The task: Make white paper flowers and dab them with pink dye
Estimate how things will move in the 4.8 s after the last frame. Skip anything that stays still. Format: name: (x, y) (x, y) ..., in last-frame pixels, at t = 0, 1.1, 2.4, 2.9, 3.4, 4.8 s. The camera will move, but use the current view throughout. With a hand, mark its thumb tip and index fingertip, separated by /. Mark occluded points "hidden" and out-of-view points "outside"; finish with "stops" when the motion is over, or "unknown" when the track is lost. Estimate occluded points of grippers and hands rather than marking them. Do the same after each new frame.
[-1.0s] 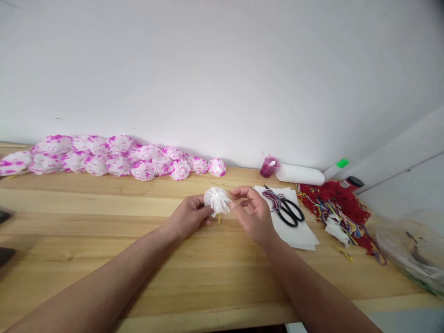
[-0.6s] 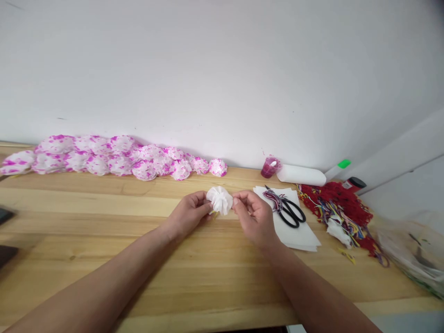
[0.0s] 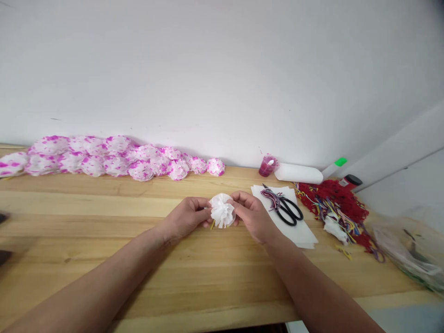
white paper flower: (222, 210) (219, 201) (219, 205) (223, 212) stops
left hand: (218, 213)/(216, 218) (214, 203)/(209, 210) (219, 204)/(215, 197) (219, 205)/(216, 192) (220, 207)/(217, 195) (219, 206)/(216, 217)
right hand: (227, 201)/(228, 207) (237, 198)/(234, 192) (223, 203)/(228, 204) (224, 208)/(224, 207) (222, 202)/(224, 203) (222, 205)/(223, 204)

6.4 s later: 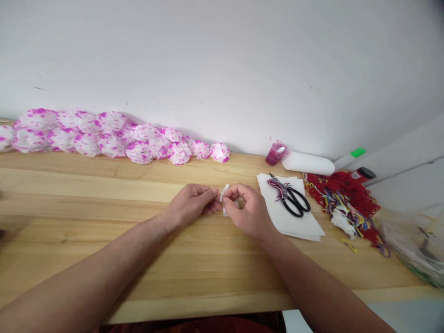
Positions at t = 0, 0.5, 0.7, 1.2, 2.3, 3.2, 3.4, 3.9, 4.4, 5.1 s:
left hand: (224, 190)/(222, 206) (224, 191)/(222, 205) (224, 191)/(222, 205) (222, 191)/(220, 207) (220, 203)/(223, 206) stops

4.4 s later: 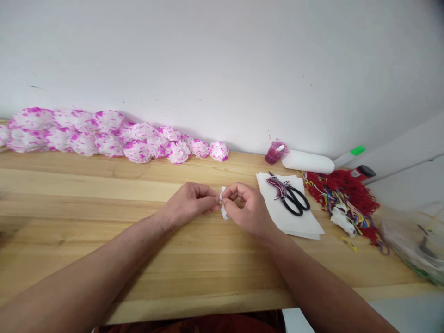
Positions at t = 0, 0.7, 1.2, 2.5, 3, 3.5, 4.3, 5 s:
white paper flower: (223, 202) (222, 201) (220, 190) (224, 195) (225, 195) (220, 193) stops
left hand: (220, 201)/(221, 207) (220, 201)/(220, 207) (223, 195)/(222, 201) (220, 196)/(217, 200) (219, 195)/(214, 199) (218, 188)/(208, 192) (223, 193)/(213, 194) (217, 190)/(205, 191)
right hand: (225, 201)/(224, 200) (226, 202)/(224, 200) (229, 200)/(229, 199) (234, 194)/(233, 197) (229, 191)/(232, 196) (228, 196)/(229, 198) stops

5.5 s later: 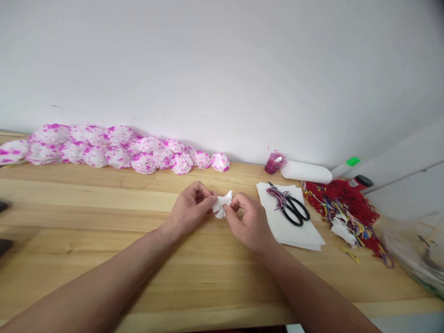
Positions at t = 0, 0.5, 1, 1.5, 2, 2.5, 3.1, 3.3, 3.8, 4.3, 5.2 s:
white paper flower: (221, 203) (220, 202) (221, 202) (222, 200) (223, 201) (224, 202) (227, 199) (226, 200) (227, 211) (227, 210) (222, 212)
left hand: (220, 198)/(210, 199) (218, 197)/(212, 200) (220, 198)/(211, 200) (219, 200)/(210, 201) (223, 202)/(214, 199) (222, 201)/(214, 203) (225, 204)/(224, 199) (224, 202)/(223, 203) (225, 208)/(225, 212) (224, 206)/(220, 216) (223, 204)/(219, 215)
right hand: (228, 206)/(234, 214) (228, 207)/(233, 213) (229, 202)/(231, 209) (225, 207)/(230, 210) (226, 205)/(232, 212) (226, 204)/(230, 208) (232, 195)/(237, 202) (233, 196)/(237, 202) (231, 201)/(230, 201) (234, 203)/(232, 197) (227, 209)/(224, 208)

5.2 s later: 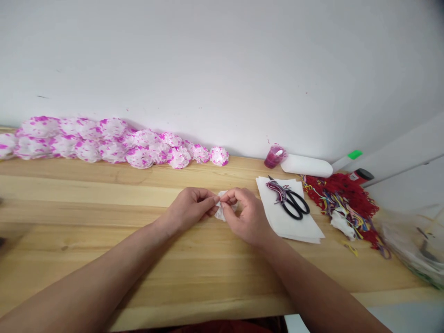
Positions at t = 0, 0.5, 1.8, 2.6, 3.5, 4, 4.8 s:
left hand: (222, 198)/(218, 209) (222, 197)/(216, 212) (220, 195)/(218, 212) (220, 206)/(220, 210) (219, 202)/(218, 208) (221, 199)/(214, 196) (218, 203)/(223, 202)

